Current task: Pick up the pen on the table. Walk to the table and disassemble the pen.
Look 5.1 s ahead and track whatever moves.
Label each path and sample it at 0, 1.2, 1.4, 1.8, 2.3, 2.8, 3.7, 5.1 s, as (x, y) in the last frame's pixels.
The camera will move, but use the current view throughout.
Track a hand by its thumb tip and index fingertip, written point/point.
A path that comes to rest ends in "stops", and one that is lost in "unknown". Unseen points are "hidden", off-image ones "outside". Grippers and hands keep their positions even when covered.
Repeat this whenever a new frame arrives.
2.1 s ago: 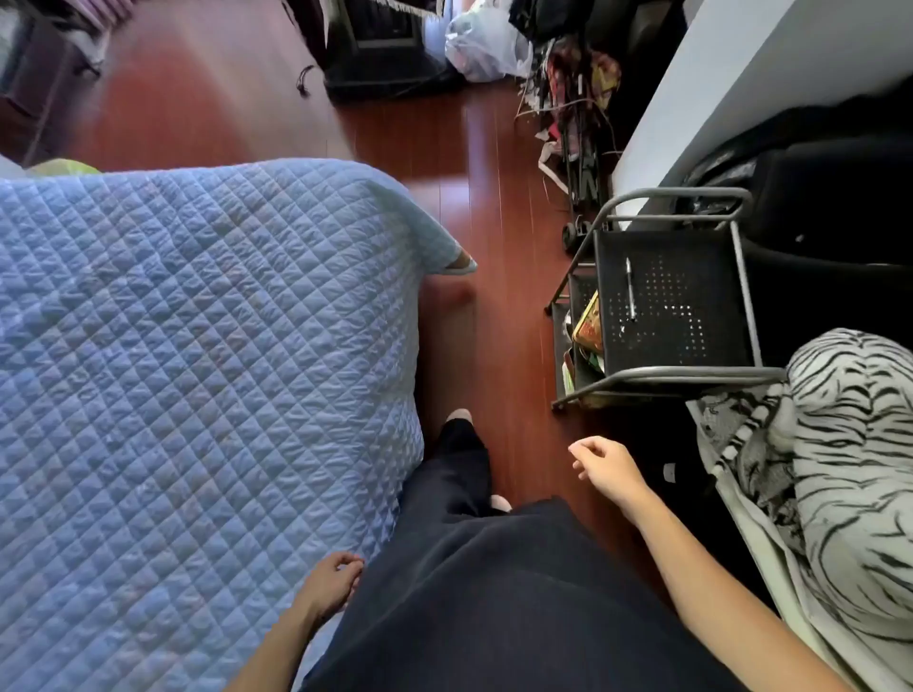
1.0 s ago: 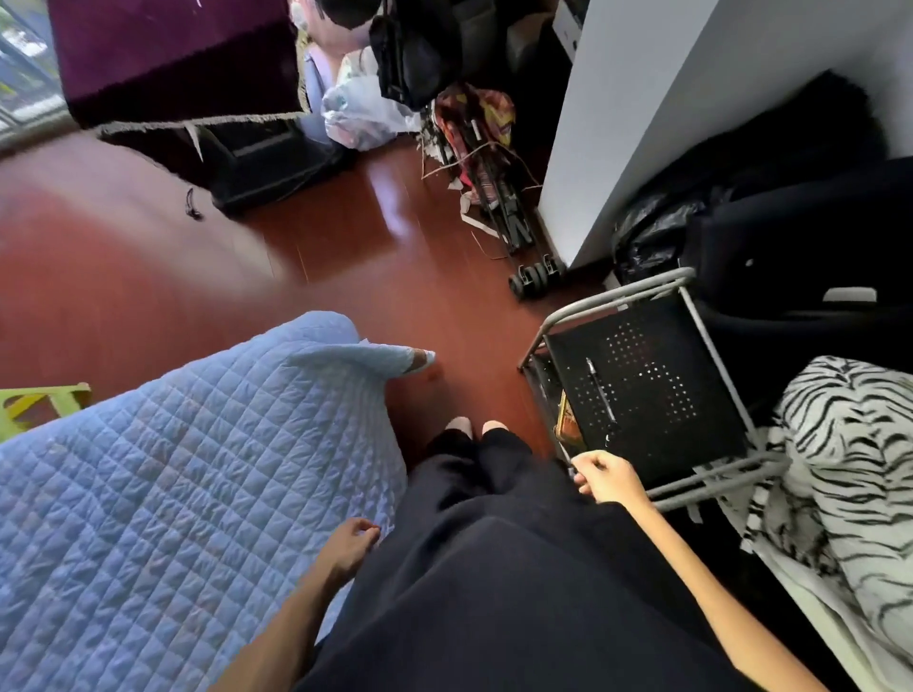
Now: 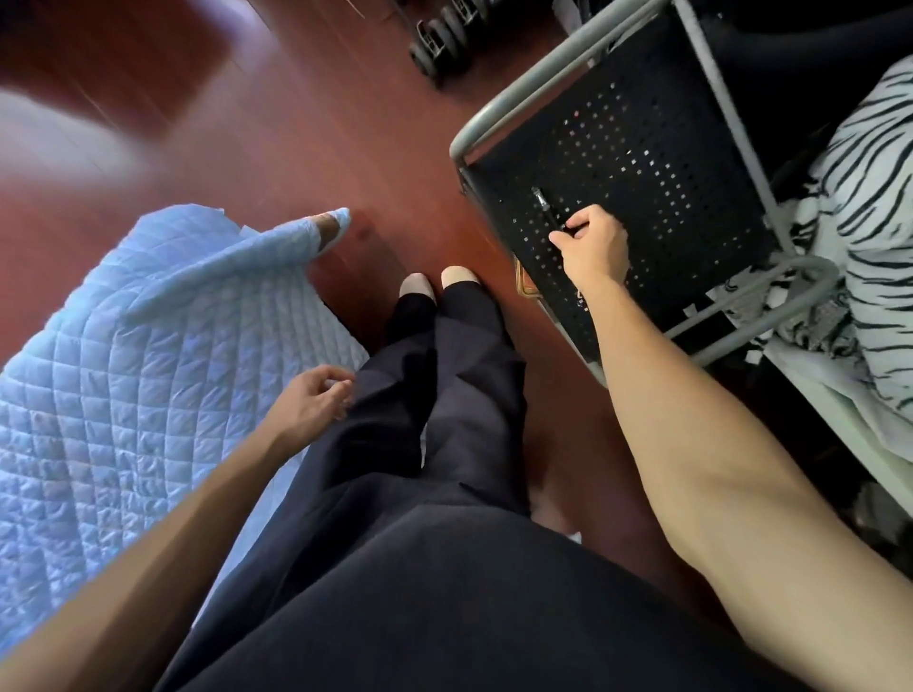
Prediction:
pen barrel with black grip: (561, 240) (354, 278) (293, 216) outside outside outside outside hidden
clear pen cap with black clip: (542, 201) (282, 221) (211, 149) outside outside outside outside hidden
left hand: (341, 386)/(352, 387) (241, 503)/(254, 501) (238, 513)/(243, 513) (53, 382)/(40, 385) outside outside outside unknown
right hand: (554, 235)/(570, 227) (339, 282)/(341, 287) (274, 216)/(276, 222) outside outside outside outside unknown

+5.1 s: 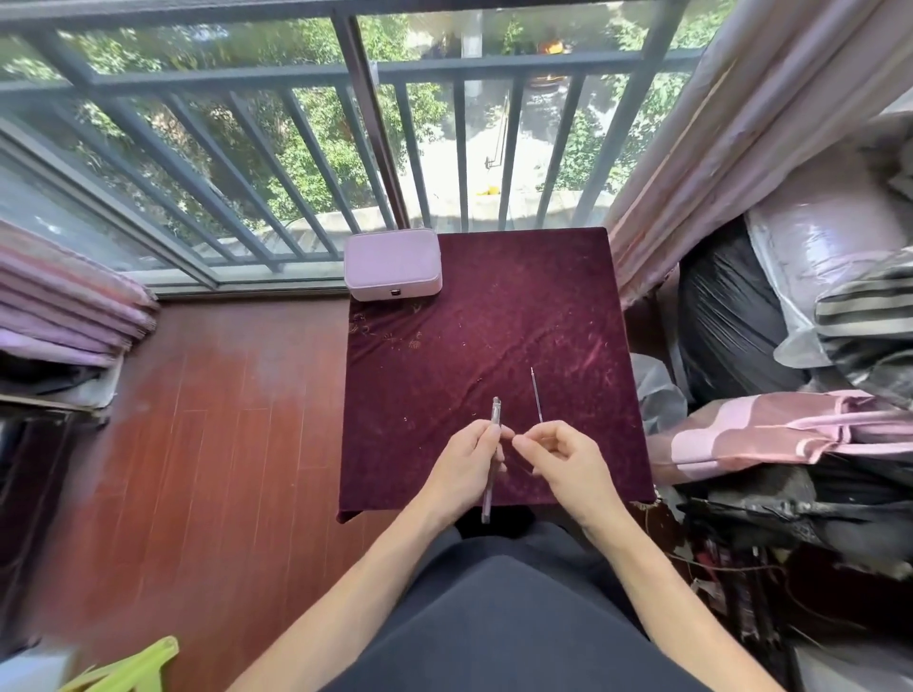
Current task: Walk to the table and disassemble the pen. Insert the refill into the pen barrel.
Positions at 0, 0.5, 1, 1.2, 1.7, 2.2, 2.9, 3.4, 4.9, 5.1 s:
pen barrel with black grip: (491, 464) (490, 453) (488, 445) (485, 444) (475, 419) (447, 434) (453, 430) (452, 429) (466, 438) (466, 437)
clear pen cap with black clip: (496, 411) (503, 413) (499, 404) (496, 403) (485, 392) (467, 378) (457, 362) stops
small metal pen tip cone: hidden hidden hidden hidden hidden (448, 412) (453, 407) (453, 406) (468, 416) (468, 416)
left hand: (491, 429)/(513, 442) (499, 427)/(515, 452) (491, 417)/(511, 444) (487, 414)/(509, 440) (479, 394)/(491, 412) (448, 424)/(454, 423) (453, 418)/(459, 416) (453, 417)/(460, 415) (464, 427)/(474, 425) (463, 425)/(472, 425)
right hand: (517, 442)/(520, 444) (502, 420)/(494, 423) (501, 414)/(492, 412) (498, 413)/(489, 412) (487, 397)/(487, 396) (470, 376)/(468, 376) (463, 357)/(460, 357) (477, 361)/(472, 358) (470, 409)/(469, 414) (472, 409)/(468, 412)

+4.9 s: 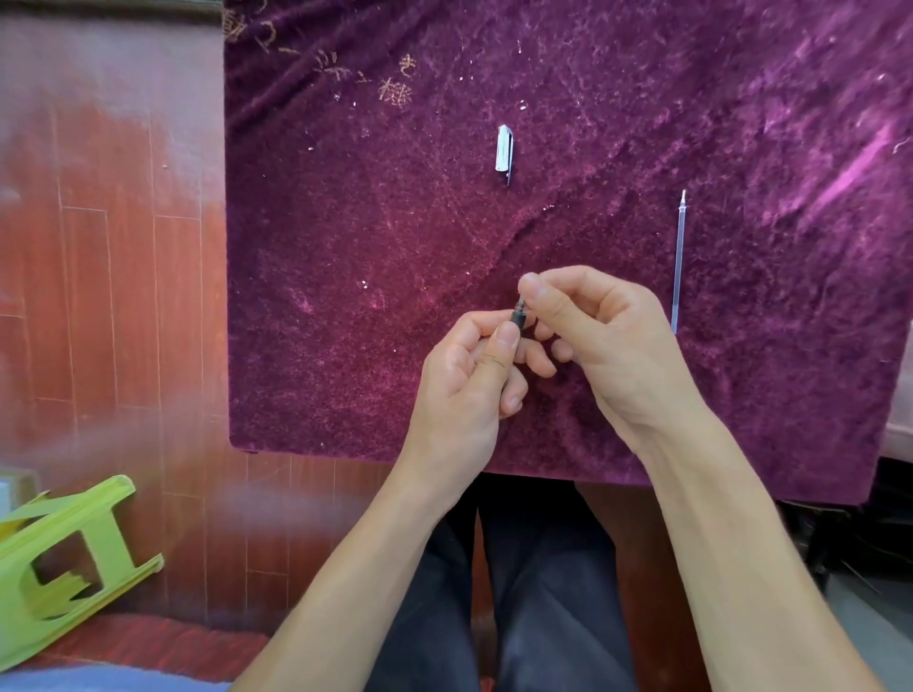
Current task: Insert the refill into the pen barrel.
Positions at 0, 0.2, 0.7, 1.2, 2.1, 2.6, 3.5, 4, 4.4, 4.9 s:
pen barrel with black grip: (505, 357) (504, 356) (503, 345) (500, 349) (498, 355) (478, 335) (487, 322) (492, 344) (503, 379) (507, 386)
small metal pen tip cone: (521, 304) (519, 303) (520, 284) (521, 287) (538, 245) (548, 151) stops
thin pen refill: hidden hidden hidden hidden (521, 282) (491, 244) (499, 236) (507, 260) (522, 305) (524, 324)
left hand: (504, 329)/(530, 326) (502, 326)/(525, 324) (502, 313)/(526, 313) (497, 314)/(531, 312) (496, 324)/(523, 316) (480, 288)/(503, 280) (488, 283)/(508, 274) (494, 303)/(516, 295) (506, 338)/(530, 332) (509, 345)/(531, 336)
right hand: (529, 285)/(523, 300) (533, 286)/(519, 293) (535, 271)/(513, 277) (532, 270)/(509, 274) (549, 245)/(537, 245) (546, 155)/(544, 144) (547, 147)/(544, 130) (551, 256)/(529, 257) (535, 318)/(523, 316) (536, 286)/(529, 291)

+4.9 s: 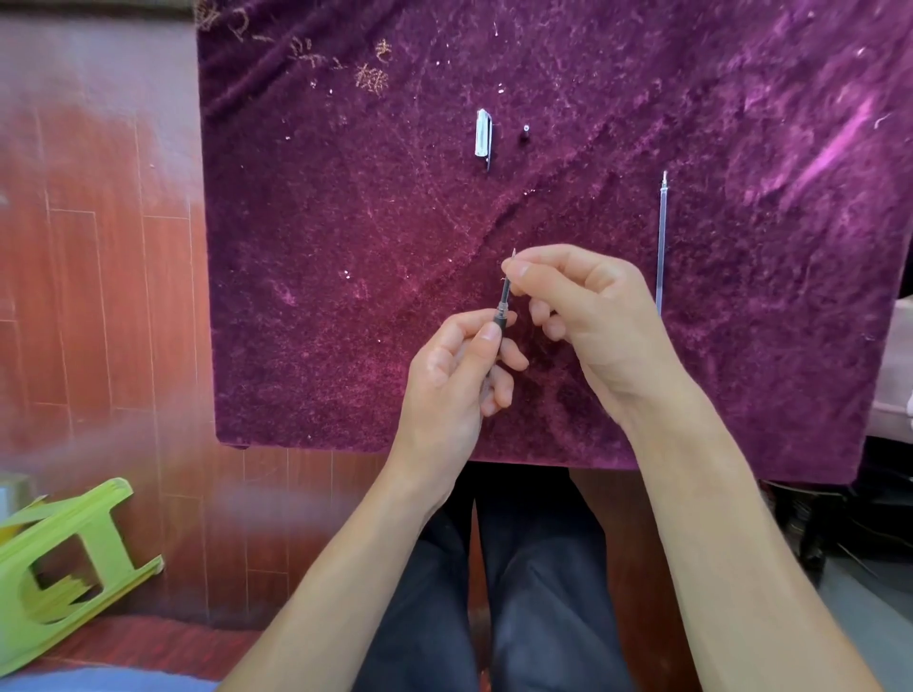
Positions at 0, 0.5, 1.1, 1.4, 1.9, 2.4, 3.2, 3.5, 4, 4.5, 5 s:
pen barrel with black grip: (489, 371) (496, 356) (530, 338) (532, 338) (530, 337) (508, 341) (485, 333) (476, 332) (463, 334) stops
thin pen refill: (501, 307) (546, 196) (779, 230) (773, 232) (774, 228) hidden hidden (749, 218) stops
thin pen refill: (660, 245) (660, 245) (660, 245) (660, 245) (660, 245) (661, 249) (655, 236) (590, 224) (555, 234) (552, 235) (549, 209)
left hand: (489, 329)/(512, 321) (500, 324)/(522, 315) (531, 302)/(557, 293) (534, 300)/(559, 294) (531, 298)/(557, 289) (507, 304)/(534, 295) (483, 299)/(509, 290) (481, 304)/(507, 295) (470, 308)/(494, 301) stops
right hand: (514, 270)/(507, 275) (567, 119)/(554, 136) (781, 169)/(771, 168) (785, 170)/(771, 174) (791, 167)/(775, 167) (669, 167)/(674, 180) (668, 152)/(659, 173) (644, 143)/(627, 171) (607, 181)/(597, 199) (608, 178)/(595, 196) (605, 126)/(586, 150)

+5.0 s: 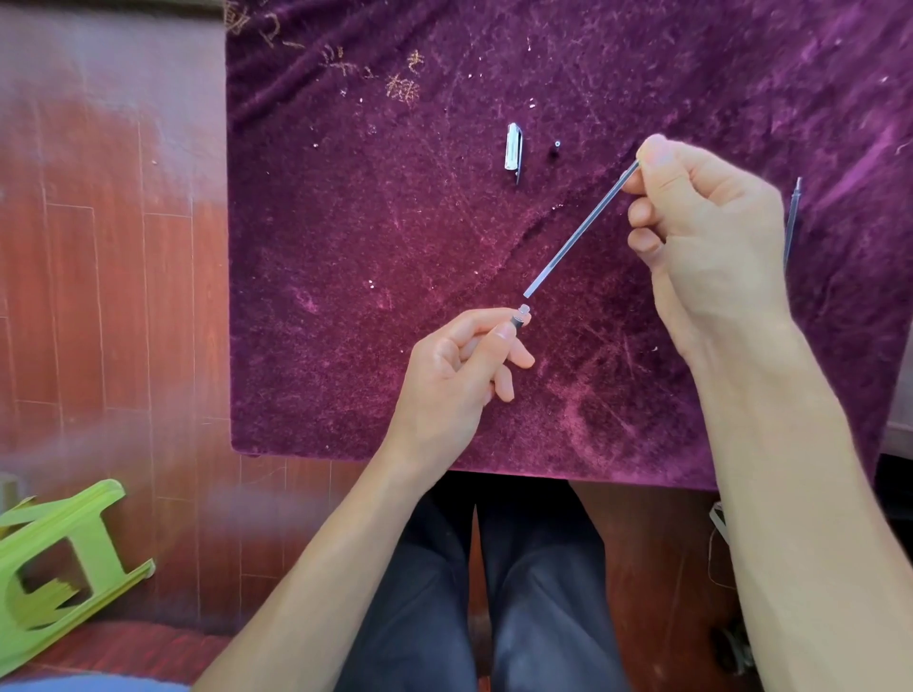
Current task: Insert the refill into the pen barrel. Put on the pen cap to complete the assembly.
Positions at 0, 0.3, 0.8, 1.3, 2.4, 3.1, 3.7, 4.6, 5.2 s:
pen barrel with black grip: (494, 354) (490, 347) (497, 343) (505, 347) (503, 349) (499, 341) (494, 337) (515, 333) (524, 341)
small metal pen tip cone: (556, 147) (556, 147) (556, 147) (556, 147) (556, 147) (556, 147) (556, 147) (544, 238) (547, 268)
thin pen refill: (585, 227) (581, 235) (586, 234) (585, 222) (520, 276) (510, 263) (505, 258) (535, 264) hidden
left hand: (505, 329)/(529, 322) (498, 322)/(522, 315) (505, 318)/(529, 311) (513, 321)/(536, 314) (503, 313)/(528, 295) (497, 308)/(520, 289) (492, 305)/(514, 285) (519, 304)/(537, 286) (525, 317)/(545, 299)
right hand: (648, 147)/(627, 171) (641, 168)/(627, 185) (645, 172)/(634, 186) (631, 157)/(618, 169) (534, 265)/(514, 276) (578, 209)/(570, 203) (561, 152)/(561, 134) (554, 231)/(544, 247) (552, 261)/(548, 273)

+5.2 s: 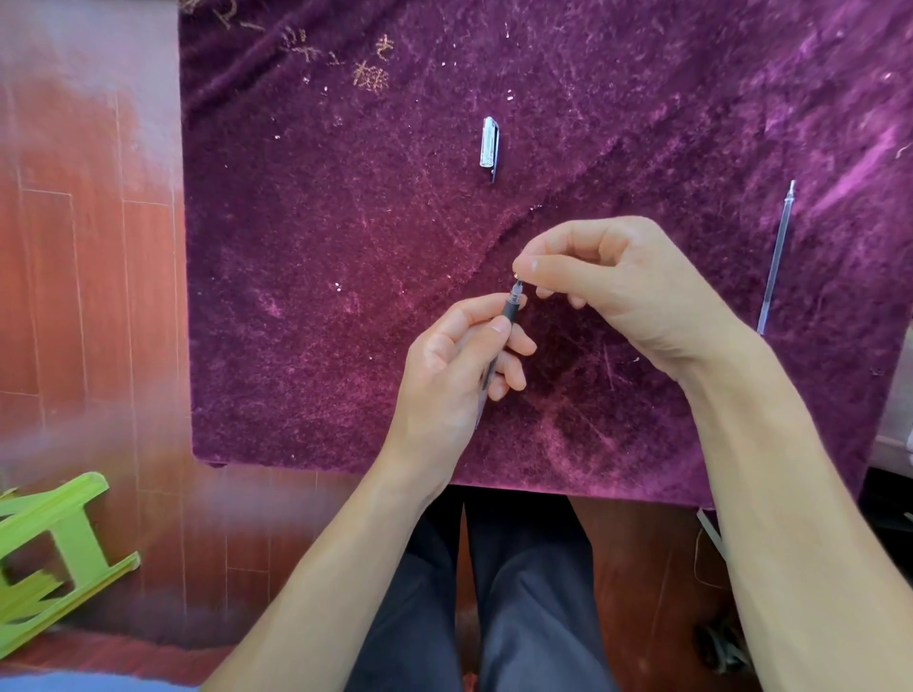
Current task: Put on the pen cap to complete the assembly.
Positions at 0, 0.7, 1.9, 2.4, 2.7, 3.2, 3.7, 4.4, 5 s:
pen barrel with black grip: (495, 352) (498, 340) (495, 332) (492, 337) (493, 339) (498, 337) (499, 337) (499, 330) (492, 325)
small metal pen tip cone: (519, 275) (522, 268) (519, 258) (514, 265) (513, 271) (517, 269) (519, 263) (521, 252) (509, 258)
left hand: (496, 327)/(519, 308) (501, 309)/(522, 295) (499, 299)/(522, 285) (493, 303)/(518, 291) (494, 307)/(518, 294) (499, 306)/(522, 292) (500, 303)/(524, 288) (500, 294)/(525, 278) (496, 301)/(509, 281)
right hand: (524, 269)/(521, 281) (535, 266)/(514, 265) (537, 254)/(510, 244) (529, 252)/(497, 251) (526, 253)/(501, 259) (526, 254)/(504, 258) (527, 252)/(501, 253) (533, 249)/(502, 247) (513, 253)/(499, 258)

